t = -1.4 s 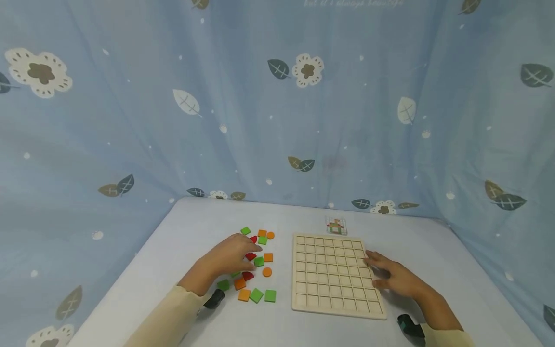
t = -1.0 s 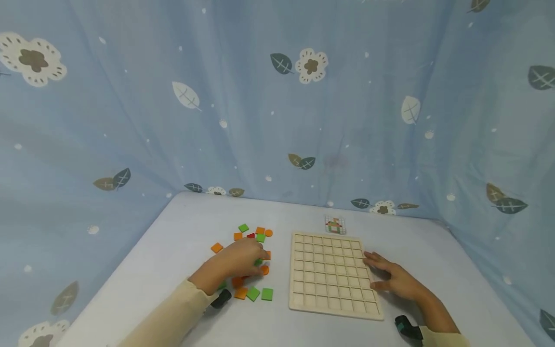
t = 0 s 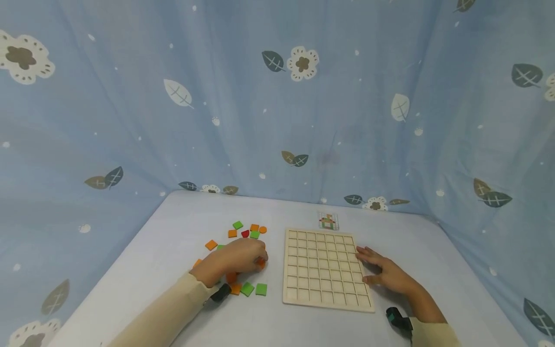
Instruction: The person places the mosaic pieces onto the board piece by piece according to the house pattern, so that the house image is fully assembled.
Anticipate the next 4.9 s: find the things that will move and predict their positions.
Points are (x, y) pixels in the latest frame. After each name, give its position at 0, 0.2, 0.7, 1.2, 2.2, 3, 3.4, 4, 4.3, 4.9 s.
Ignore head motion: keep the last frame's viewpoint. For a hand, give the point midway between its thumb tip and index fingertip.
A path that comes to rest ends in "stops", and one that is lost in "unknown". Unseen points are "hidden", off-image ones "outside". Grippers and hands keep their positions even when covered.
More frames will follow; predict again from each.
orange round mosaic piece: (261, 264) (268, 259) (285, 251) (300, 245) (322, 236) (329, 234) (331, 234) (331, 236) stops
left hand: (260, 270) (268, 265) (285, 258) (301, 252) (324, 241) (332, 237) stops

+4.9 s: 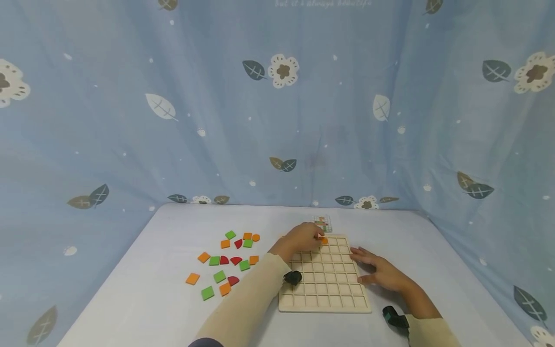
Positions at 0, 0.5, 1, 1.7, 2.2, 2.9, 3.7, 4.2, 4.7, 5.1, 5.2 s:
orange round mosaic piece: (256, 237) (256, 237) hidden hidden hidden (259, 234) (284, 231) (295, 231) (303, 233) (308, 233) (309, 233)
left hand: (323, 241) (310, 241) (292, 240) (261, 237) (257, 238) (260, 240) (286, 237) (298, 238) (306, 240) (311, 240) (313, 240)

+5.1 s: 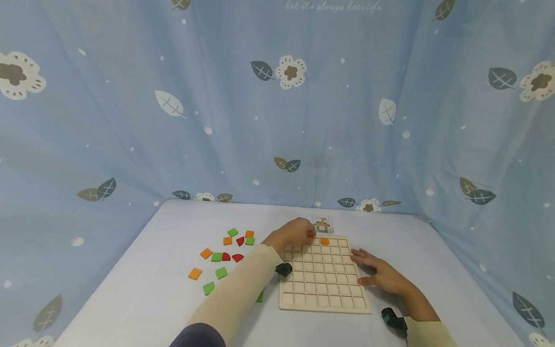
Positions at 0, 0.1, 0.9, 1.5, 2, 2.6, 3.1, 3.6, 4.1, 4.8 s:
left hand: (313, 241) (315, 241) (319, 243) (319, 245) (313, 242) (287, 240) (268, 237) (256, 234) (252, 235) (256, 235)

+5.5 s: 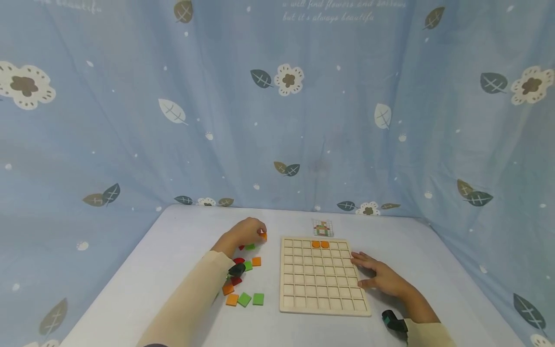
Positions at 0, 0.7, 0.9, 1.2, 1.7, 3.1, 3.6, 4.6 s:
orange square mosaic piece: (263, 236) (284, 242) (290, 242) (300, 243) (311, 246) (318, 252) stops
left hand: (263, 240) (285, 244) (291, 244) (301, 248) (313, 253) (320, 255) (318, 254) (258, 244)

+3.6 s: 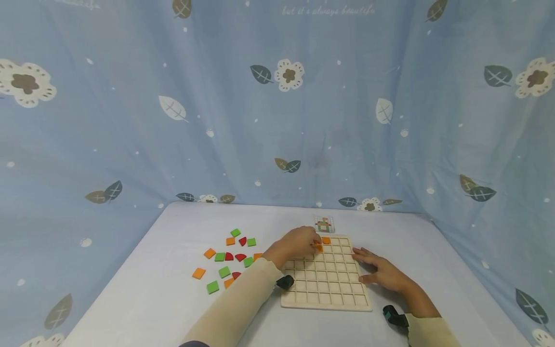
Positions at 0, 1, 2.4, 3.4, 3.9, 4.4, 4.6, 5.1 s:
red quarter-circle mosaic piece: (241, 245) (241, 245) (242, 244) (267, 242) (283, 242) (293, 242) (299, 244) (312, 248)
left hand: (319, 250) (259, 240) (240, 250) (264, 246) (281, 247) (293, 248) (299, 250) (312, 254)

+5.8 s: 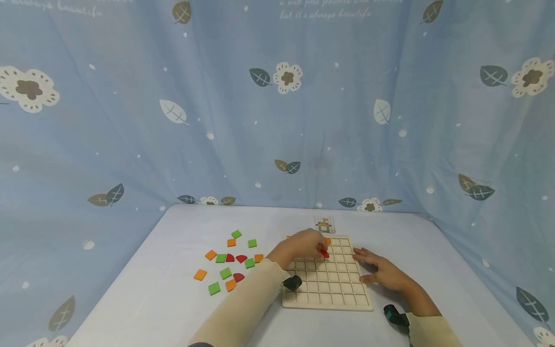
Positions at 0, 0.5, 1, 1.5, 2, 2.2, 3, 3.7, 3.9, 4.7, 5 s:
left hand: (325, 258) (328, 259) (329, 260) (331, 263) (331, 262) (329, 261) (303, 256) (274, 255) (266, 256) (248, 269) (249, 269)

